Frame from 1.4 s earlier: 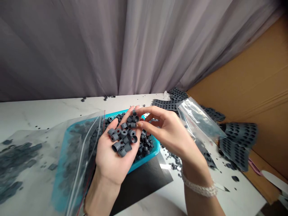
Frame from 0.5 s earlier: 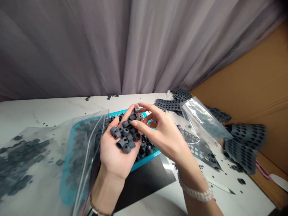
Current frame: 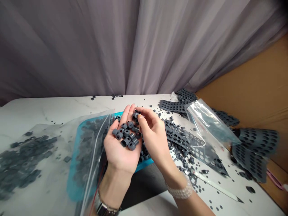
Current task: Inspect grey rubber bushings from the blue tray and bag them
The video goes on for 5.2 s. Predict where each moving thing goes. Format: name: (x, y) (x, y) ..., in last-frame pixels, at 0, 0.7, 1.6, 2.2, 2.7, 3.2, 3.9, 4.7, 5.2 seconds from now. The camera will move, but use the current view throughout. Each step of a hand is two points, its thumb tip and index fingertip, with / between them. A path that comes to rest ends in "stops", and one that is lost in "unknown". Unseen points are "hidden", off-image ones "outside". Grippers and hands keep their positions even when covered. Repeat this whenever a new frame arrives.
handful of grey rubber bushings: (128, 133) (129, 133) (130, 133) (130, 134) (125, 134) (123, 134) (123, 134) (135, 137) (135, 138)
left hand: (120, 119)/(127, 105) (116, 117)/(126, 102) (130, 121)/(123, 101) (130, 122)/(123, 104) (123, 119)/(125, 106) (119, 118)/(122, 105) (120, 117)/(125, 105) (139, 121)/(136, 107) (140, 125)/(136, 110)
right hand: (140, 115)/(135, 109) (149, 116)/(145, 111) (138, 124)/(140, 113) (147, 119)/(143, 113) (147, 113)/(146, 115) (131, 125)/(132, 124) (153, 120)/(152, 121) (146, 124)/(143, 125) (147, 124)/(144, 126)

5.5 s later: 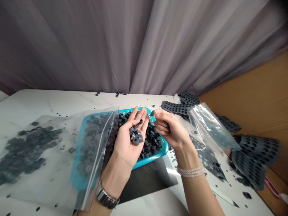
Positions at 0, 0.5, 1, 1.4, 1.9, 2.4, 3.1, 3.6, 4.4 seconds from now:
handful of grey rubber bushings: (136, 134) (133, 131) (131, 130) (124, 128) (118, 127) (124, 129) (139, 133) (143, 134) (142, 134)
left hand: (141, 120)/(137, 107) (134, 116)/(134, 107) (130, 113)/(133, 105) (118, 112)/(123, 101) (107, 110)/(119, 94) (111, 113)/(123, 100) (120, 114)/(146, 106) (124, 113)/(155, 107) (118, 115)/(139, 100)
right hand: (156, 115)/(156, 117) (152, 111)/(147, 116) (153, 112)/(152, 120) (138, 116)/(139, 125) (126, 126)/(131, 128) (138, 121)/(138, 127) (150, 124)/(146, 121) (148, 123)/(143, 116) (151, 121)/(141, 112)

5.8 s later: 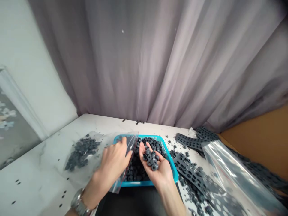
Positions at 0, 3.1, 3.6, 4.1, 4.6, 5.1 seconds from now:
clear zip bag with grey bushings: (98, 157) hidden (81, 156) (76, 161) stops
handful of grey rubber bushings: hidden hidden (134, 147) (148, 142) (138, 144) (136, 144)
right hand: (152, 151)/(148, 141) (124, 150)/(124, 140) (138, 150)/(129, 146) (153, 145)/(142, 140) (141, 146)/(135, 138) (153, 140)/(155, 135)

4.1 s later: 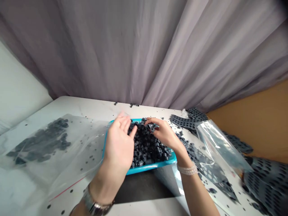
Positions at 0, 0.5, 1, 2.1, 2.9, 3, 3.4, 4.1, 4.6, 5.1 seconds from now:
handful of grey rubber bushings: (151, 128) (140, 131) (138, 131) (136, 129) (139, 132) (139, 132) (139, 131) (134, 129) (131, 128) (134, 128)
left hand: (125, 118)/(126, 111) (135, 125)/(140, 121) (132, 122)/(138, 115) (131, 123)/(135, 114) (136, 125)/(140, 118) (136, 125)/(141, 118) (136, 124)/(139, 118) (130, 123)/(133, 116) (128, 123)/(130, 116) (130, 122)/(133, 114)
right hand: (155, 130)/(144, 126) (144, 133)/(137, 125) (158, 126)/(159, 120) (153, 118)/(151, 115) (150, 123)/(149, 111) (150, 123)/(150, 111) (150, 125)/(147, 122) (148, 123)/(148, 119) (157, 124)/(149, 119) (155, 127)/(150, 120)

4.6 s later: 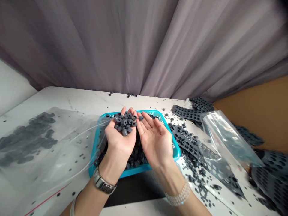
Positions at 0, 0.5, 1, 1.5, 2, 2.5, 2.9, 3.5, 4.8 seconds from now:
handful of grey rubber bushings: (125, 122) (128, 123) (129, 124) (129, 123) (129, 124) (132, 125) (136, 129) (133, 128) (126, 124)
left hand: (120, 117)/(124, 108) (122, 116)/(126, 106) (124, 113)/(128, 102) (124, 114)/(128, 103) (124, 114)/(128, 102) (128, 116)/(133, 105) (131, 117)/(137, 107) (130, 117)/(135, 105) (124, 115)/(128, 104)
right hand: (156, 118)/(146, 112) (153, 121)/(148, 113) (144, 119)/(144, 110) (149, 116)/(146, 111) (147, 118)/(144, 109) (156, 111)/(153, 110) (150, 115)/(151, 110) (151, 115)/(150, 109) (156, 117)/(153, 114)

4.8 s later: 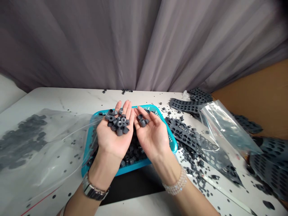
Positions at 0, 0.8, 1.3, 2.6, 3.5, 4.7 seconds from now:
handful of grey rubber bushings: (118, 122) (119, 121) (116, 120) (126, 125) (127, 125) (123, 123)
left hand: (114, 112)/(119, 100) (116, 111)/(122, 100) (110, 110)/(115, 96) (122, 112)/(129, 102) (125, 115)/(132, 106) (121, 110)/(130, 98)
right hand: (150, 111)/(145, 109) (148, 109)/(146, 108) (135, 117)/(138, 107) (137, 119)/(134, 121) (164, 107)/(160, 108) (140, 121)/(134, 115)

